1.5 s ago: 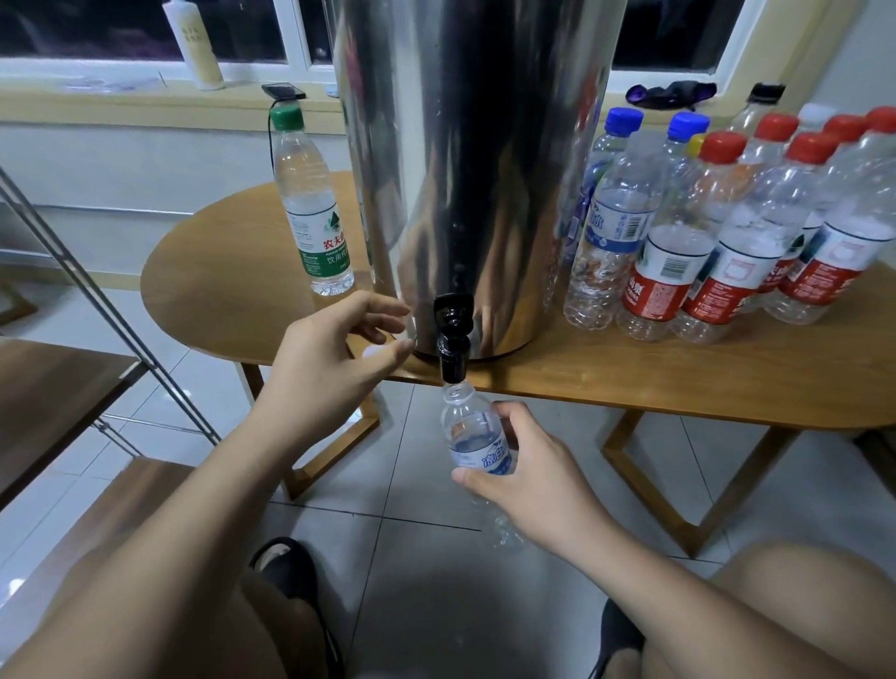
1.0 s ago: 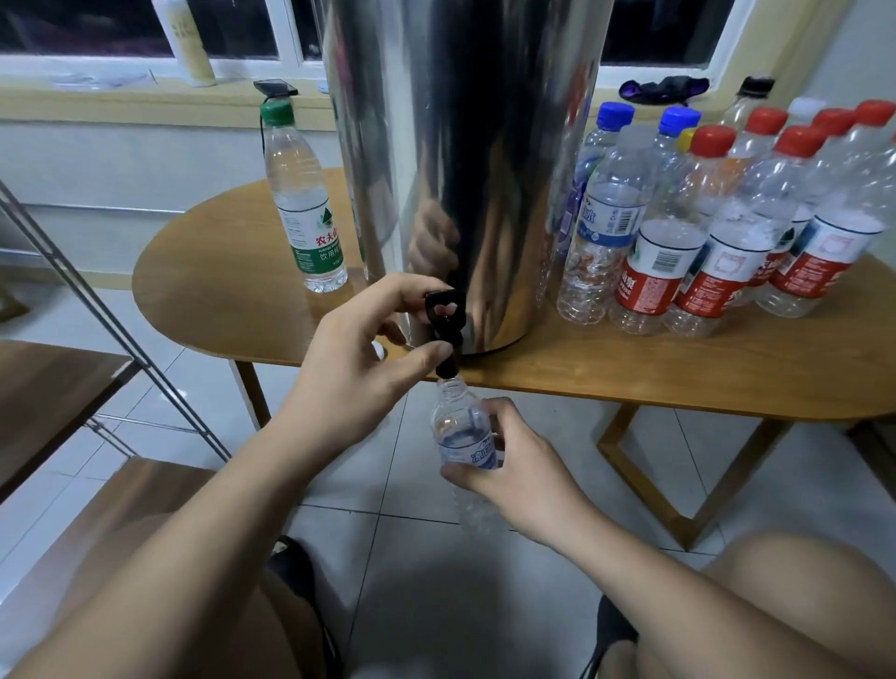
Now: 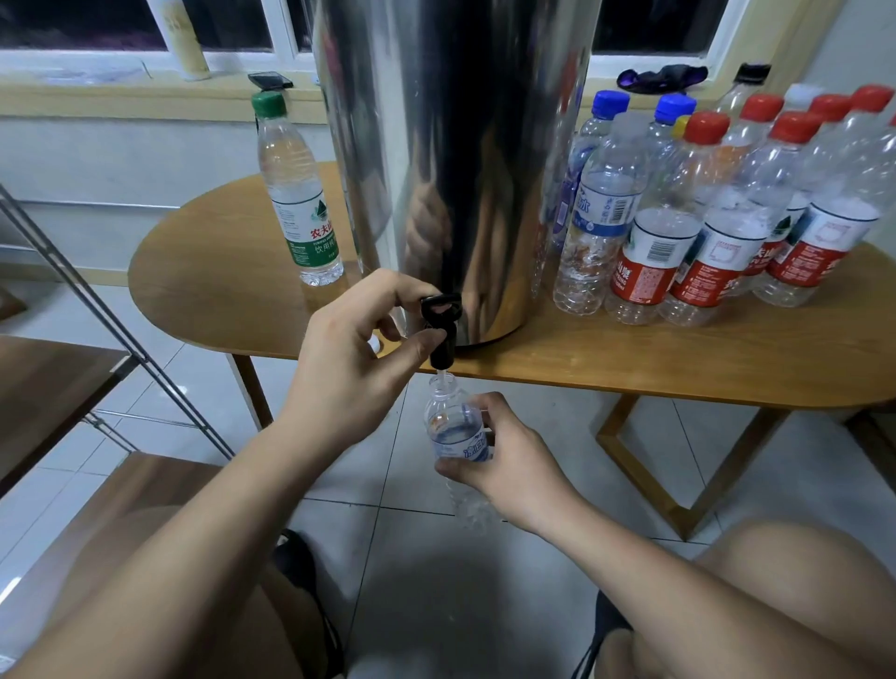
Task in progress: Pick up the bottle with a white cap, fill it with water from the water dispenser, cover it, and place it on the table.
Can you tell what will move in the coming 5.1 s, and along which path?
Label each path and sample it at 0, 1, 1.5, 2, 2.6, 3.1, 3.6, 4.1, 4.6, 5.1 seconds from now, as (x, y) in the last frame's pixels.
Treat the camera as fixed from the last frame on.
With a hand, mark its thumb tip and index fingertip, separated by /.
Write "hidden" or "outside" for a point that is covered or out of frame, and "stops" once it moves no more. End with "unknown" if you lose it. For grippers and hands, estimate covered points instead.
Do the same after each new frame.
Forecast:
right hand: (438, 462)/(463, 413) (437, 461)/(463, 411) (431, 461)/(457, 405) (430, 458)/(457, 406) (424, 456)/(453, 405) stops

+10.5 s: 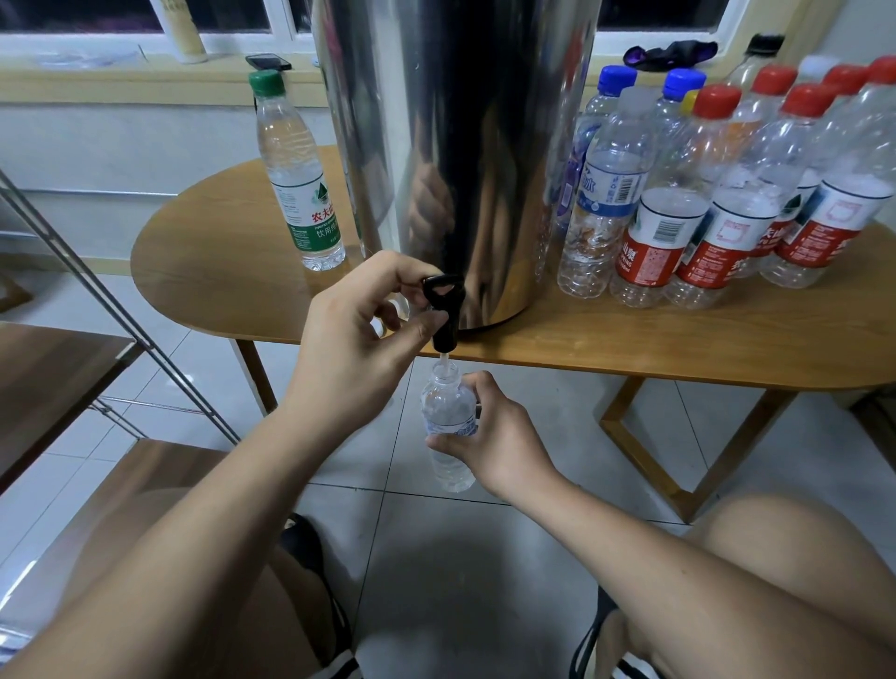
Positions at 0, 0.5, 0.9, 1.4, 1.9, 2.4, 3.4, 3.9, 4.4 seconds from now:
clear bottle with blue label: (449, 423) (450, 424) (450, 424) (449, 424) (450, 425) (450, 425) (452, 426) (457, 434) (467, 450)
white bottle cap: hidden hidden hidden hidden hidden hidden hidden (368, 327) (385, 355)
left hand: (435, 318)/(439, 295) (435, 318)/(439, 295) (435, 317)/(439, 295) (435, 318)/(439, 294) (435, 317)/(439, 294) (434, 318)/(438, 294) (420, 301)/(418, 267) (387, 338)/(374, 315) (397, 356)/(390, 349)
right hand: (425, 436)/(457, 387) (425, 436)/(456, 389) (425, 437)/(455, 390) (426, 438)/(456, 393) (425, 438)/(455, 393) (426, 439)/(456, 392) (431, 442)/(461, 393) (435, 448)/(461, 399) (444, 466)/(470, 412)

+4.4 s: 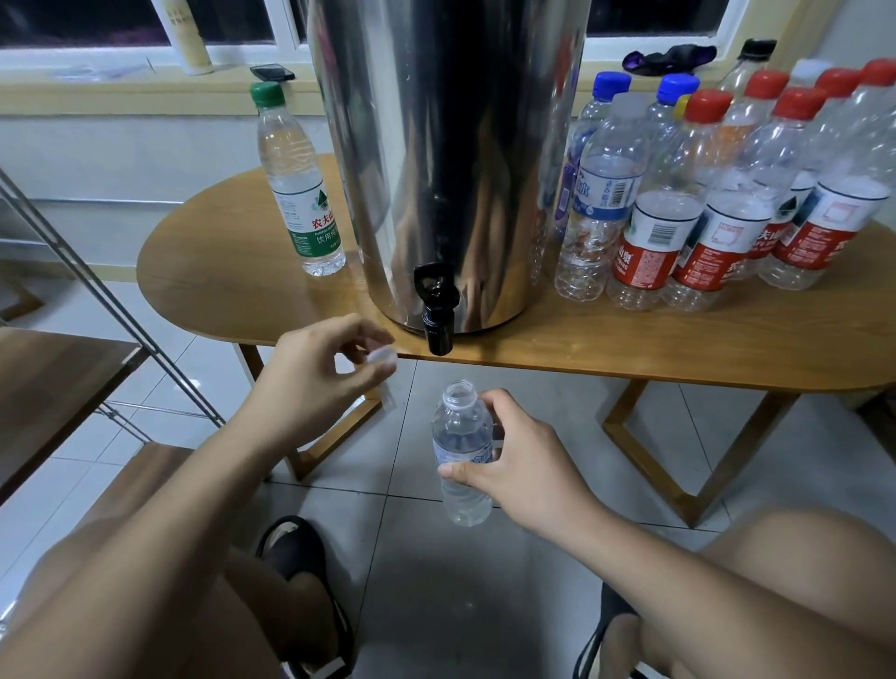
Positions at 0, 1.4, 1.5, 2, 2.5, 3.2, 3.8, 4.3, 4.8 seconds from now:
clear bottle with blue label: (463, 452) (460, 475) (463, 475) (466, 472) (480, 460) (490, 429) (358, 310) (306, 221) (311, 204)
white bottle cap: (382, 358) (441, 410) (443, 411) (447, 406) (465, 397) (514, 344) (356, 206) (274, 124) (281, 113)
left hand: (394, 360)/(387, 352) (465, 430)/(424, 413) (460, 424)/(435, 411) (465, 426)/(434, 405) (467, 411)/(456, 397) (503, 480)/(494, 417) (380, 378)/(374, 322) (346, 263)/(322, 229) (349, 249)/(294, 227)
right hand: (441, 468)/(467, 415) (432, 494)/(455, 425) (434, 494)/(457, 423) (441, 488)/(461, 423) (454, 479)/(472, 409) (473, 451)/(494, 376) (481, 422)/(493, 373) (482, 427)/(487, 389) (498, 411)/(501, 380)

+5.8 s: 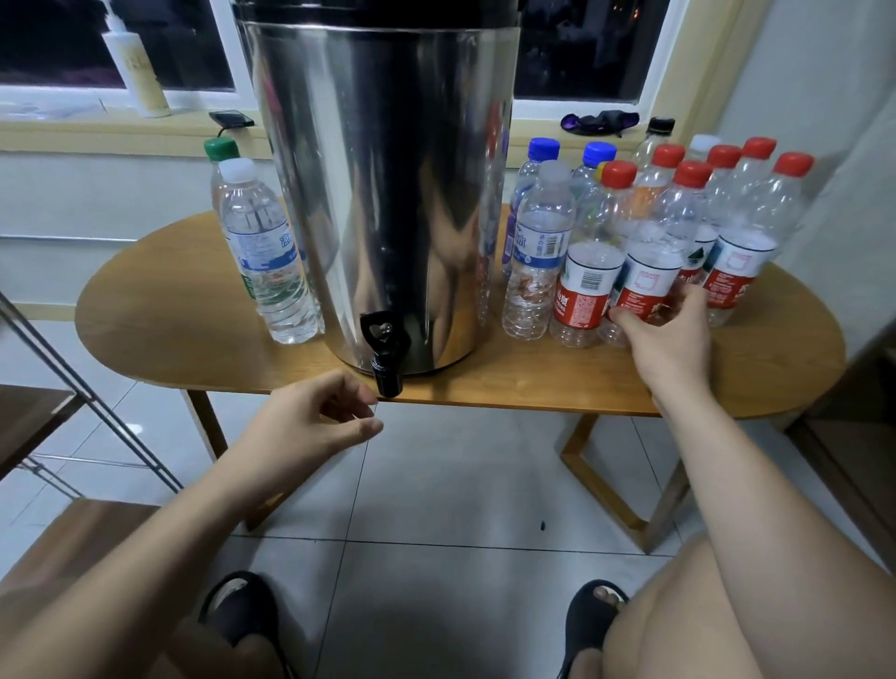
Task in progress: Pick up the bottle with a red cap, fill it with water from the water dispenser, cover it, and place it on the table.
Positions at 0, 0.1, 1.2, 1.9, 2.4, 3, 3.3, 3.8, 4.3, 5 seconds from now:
clear bottle with red and white label: (651, 269) (650, 270) (427, 456) (420, 520) (430, 525) (430, 522) (428, 512) (422, 495) (415, 480) (407, 471)
red bottle cap: (692, 174) (691, 174) (433, 358) (369, 449) (373, 447) (374, 449) (363, 422) (318, 373) stops
left hand: (379, 426)/(367, 412) (384, 434)/(375, 417) (397, 453)/(387, 430) (385, 465)/(406, 431) (396, 457)/(385, 442) (388, 468)/(391, 442) (389, 431)/(370, 428) (341, 387)/(329, 364) (353, 366)/(344, 343) (393, 362)/(368, 340)
right hand: (613, 307)/(662, 283) (608, 307)/(655, 279) (404, 521)/(429, 452) (400, 532)/(410, 459) (402, 537)/(413, 456) (399, 535)/(414, 453) (396, 525)/(416, 450) (391, 503)/(420, 436) (386, 488)/(417, 426) (380, 479)/(413, 417)

